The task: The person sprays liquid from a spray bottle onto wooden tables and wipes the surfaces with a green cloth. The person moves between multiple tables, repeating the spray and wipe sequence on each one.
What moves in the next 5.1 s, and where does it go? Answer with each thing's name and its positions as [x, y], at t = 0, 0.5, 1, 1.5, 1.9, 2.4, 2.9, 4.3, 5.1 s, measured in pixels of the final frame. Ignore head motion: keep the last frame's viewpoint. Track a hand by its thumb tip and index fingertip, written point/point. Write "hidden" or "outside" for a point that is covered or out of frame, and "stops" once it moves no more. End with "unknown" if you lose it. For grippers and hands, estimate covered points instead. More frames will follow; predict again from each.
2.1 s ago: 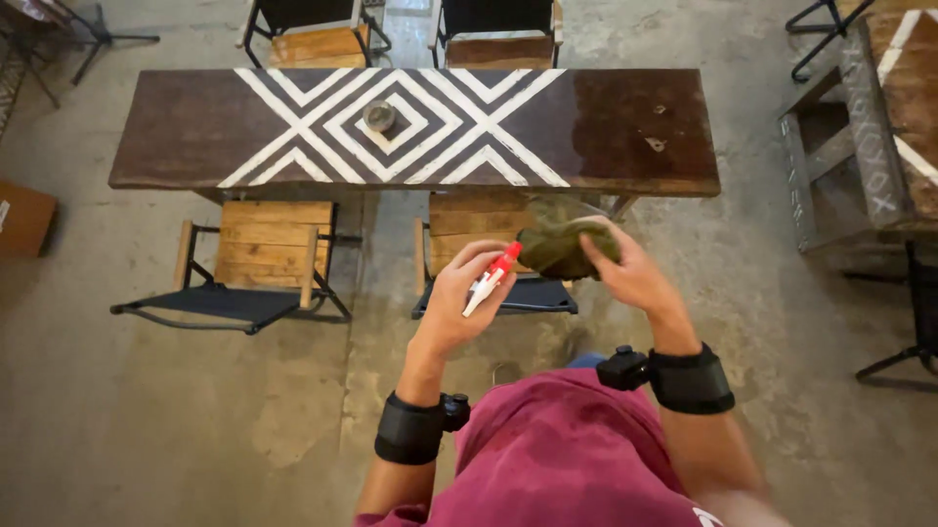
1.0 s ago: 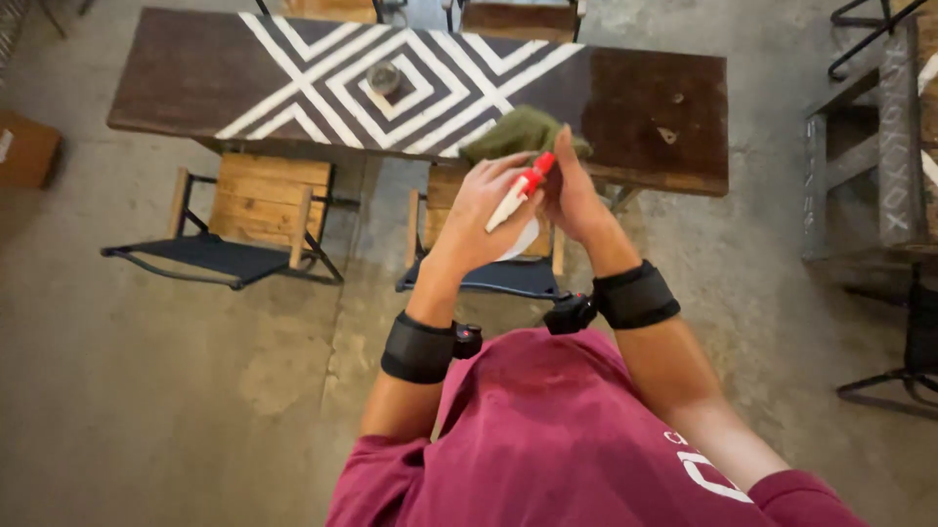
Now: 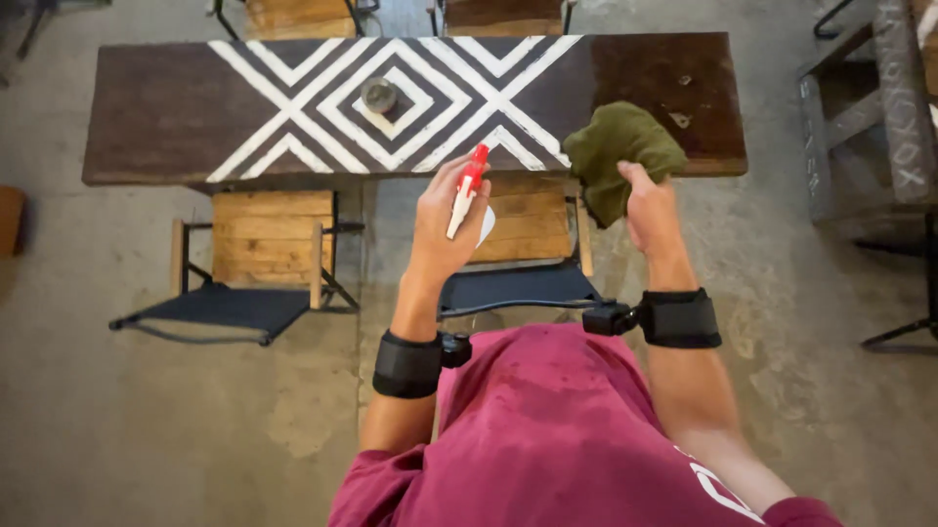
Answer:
white spray bottle with red nozzle: [467, 195] [448, 172] [560, 167] [684, 179] [688, 177] [726, 142] [762, 100] [552, 75] [523, 67]
green cloth: [621, 155] [618, 158] [683, 154] [761, 136] [758, 132] [778, 87] [806, 41] [616, 63] [568, 22]
left hand: [484, 187]/[482, 164] [464, 164]/[464, 138] [579, 157]/[578, 137] [703, 166]/[697, 147] [708, 165]/[705, 147] [746, 128]/[741, 110] [781, 80]/[770, 69] [561, 65]/[551, 71] [533, 52]/[525, 61]
right hand: [625, 164]/[625, 141] [618, 173]/[627, 150] [686, 168]/[688, 146] [767, 150]/[751, 127] [761, 147]/[751, 122] [786, 99]/[773, 77] [812, 46]/[795, 27] [618, 59]/[613, 51] [562, 35]/[568, 23]

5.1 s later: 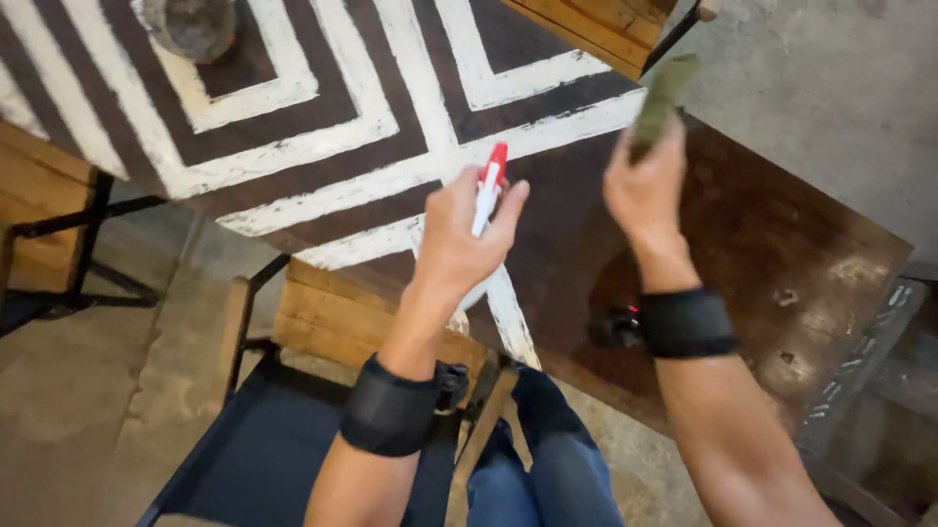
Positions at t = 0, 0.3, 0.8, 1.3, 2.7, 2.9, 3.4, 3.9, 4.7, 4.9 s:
white spray bottle with red nozzle: [485, 205] [462, 120] [386, 81] [390, 52] [386, 66] [336, 91] [332, 99] [336, 104] [311, 104] [298, 101]
green cloth: [660, 102] [598, 111] [548, 73] [497, 51] [550, 105] [502, 98] [484, 129] [579, 162] [460, 118] [443, 118]
left hand: [523, 186]/[499, 189] [502, 96]/[476, 75] [408, 57]/[389, 31] [411, 32]/outside [408, 42]/[395, 18] [352, 70]/[334, 47] [351, 77]/[336, 57] [355, 76]/[343, 65] [328, 85]/[314, 63] [316, 79]/[303, 60]
right hand: [629, 126]/[659, 99] [534, 119]/[603, 82] [487, 84]/[531, 30] [442, 85]/[463, 16] [483, 114]/[536, 72] [437, 113]/[480, 59] [443, 171]/[468, 108] [522, 180]/[577, 145] [409, 157]/[427, 84] [403, 160]/[408, 88]

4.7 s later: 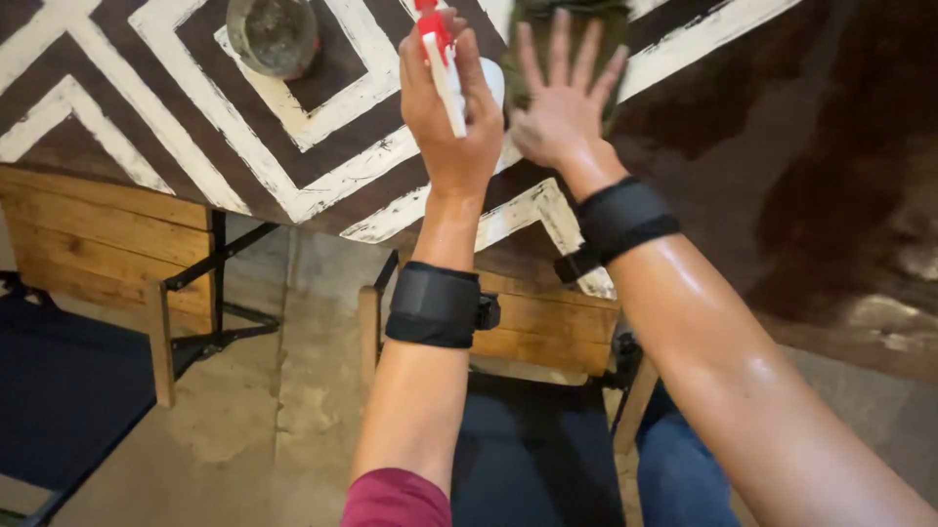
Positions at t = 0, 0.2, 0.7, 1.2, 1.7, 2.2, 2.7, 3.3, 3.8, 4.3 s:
white spray bottle with red nozzle: [447, 66] [433, 66] [469, 75] [433, 139] [361, 212] [480, 253] [491, 270] [404, 280] [409, 293] [525, 291]
green cloth: [569, 51] [551, 57] [664, 87] [621, 104] [487, 136] [623, 141] [720, 167] [544, 197] [513, 200] [619, 223]
left hand: [463, 37]/[446, 14] [449, 34]/[434, 13] [488, 42]/[478, 27] [451, 118]/[443, 96] [376, 191]/[365, 163] [501, 234]/[492, 213] [508, 252]/[502, 231] [421, 266]/[407, 243] [429, 279]/[416, 255] [553, 278]/[536, 259]
right hand: [516, 114]/[525, 23] [510, 119]/[506, 33] [609, 123]/[655, 68] [549, 132]/[593, 75] [448, 201]/[453, 129] [580, 179]/[610, 125] [669, 190]/[718, 148] [484, 230]/[518, 175] [478, 255]/[486, 198] [577, 266]/[608, 207]

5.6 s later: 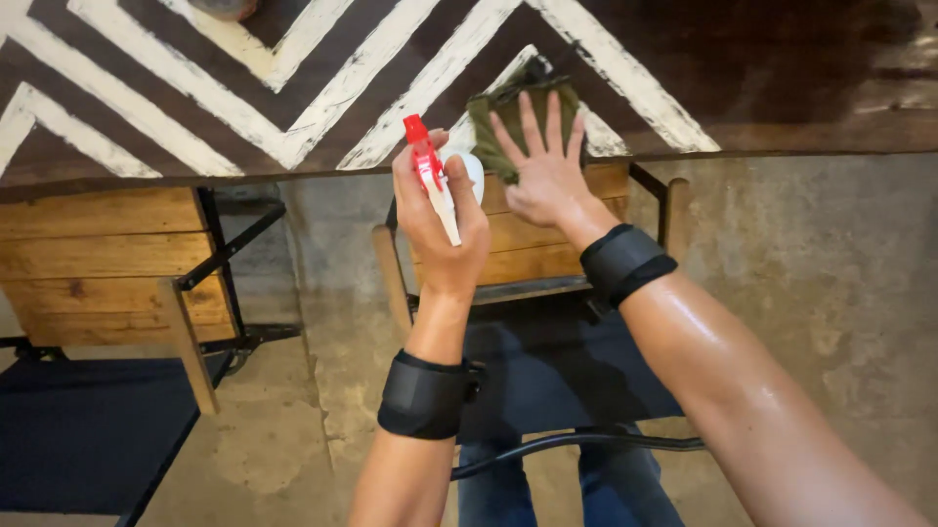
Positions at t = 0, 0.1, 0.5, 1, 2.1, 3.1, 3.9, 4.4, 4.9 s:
white spray bottle with red nozzle: [438, 179] [464, 178] [577, 161] [553, 183] [308, 444] hidden hidden hidden hidden
green cloth: [526, 124] [524, 119] [661, 64] [763, 87] [467, 228] hidden outside outside outside
left hand: [454, 157]/[429, 137] [483, 155]/[459, 135] [599, 138]/[574, 116] [569, 159]/[548, 138] [326, 424]/[308, 382] unknown
right hand: [505, 182]/[496, 110] [523, 191]/[503, 118] [636, 124]/[653, 54] [712, 117]/[763, 72] [499, 214]/[478, 195] outside unknown

